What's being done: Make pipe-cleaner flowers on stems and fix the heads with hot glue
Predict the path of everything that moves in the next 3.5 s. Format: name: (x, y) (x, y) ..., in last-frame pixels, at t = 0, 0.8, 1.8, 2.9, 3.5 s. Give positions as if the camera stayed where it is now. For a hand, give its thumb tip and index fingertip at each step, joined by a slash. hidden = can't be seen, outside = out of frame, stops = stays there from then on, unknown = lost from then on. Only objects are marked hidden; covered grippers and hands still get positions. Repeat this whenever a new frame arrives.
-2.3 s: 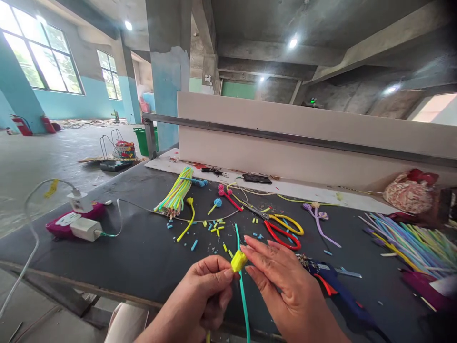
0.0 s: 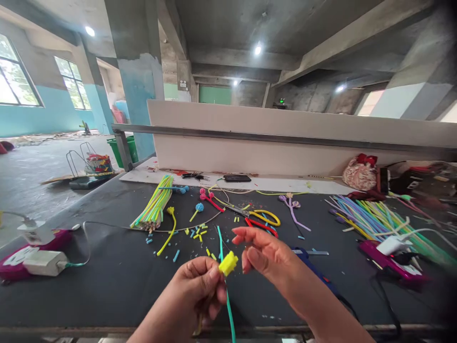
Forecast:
yellow pipe-cleaner flower with stem: (228, 264) (254, 240) (245, 236) (245, 242) (244, 247)
left hand: (225, 267)/(217, 282) (254, 245)/(249, 253) (241, 241)/(239, 248) (243, 241)/(246, 253) (248, 247)/(242, 250)
right hand: (248, 247)/(234, 233) (249, 242)/(246, 235) (247, 235)/(243, 226) (248, 239)/(242, 230) (244, 242)/(241, 238)

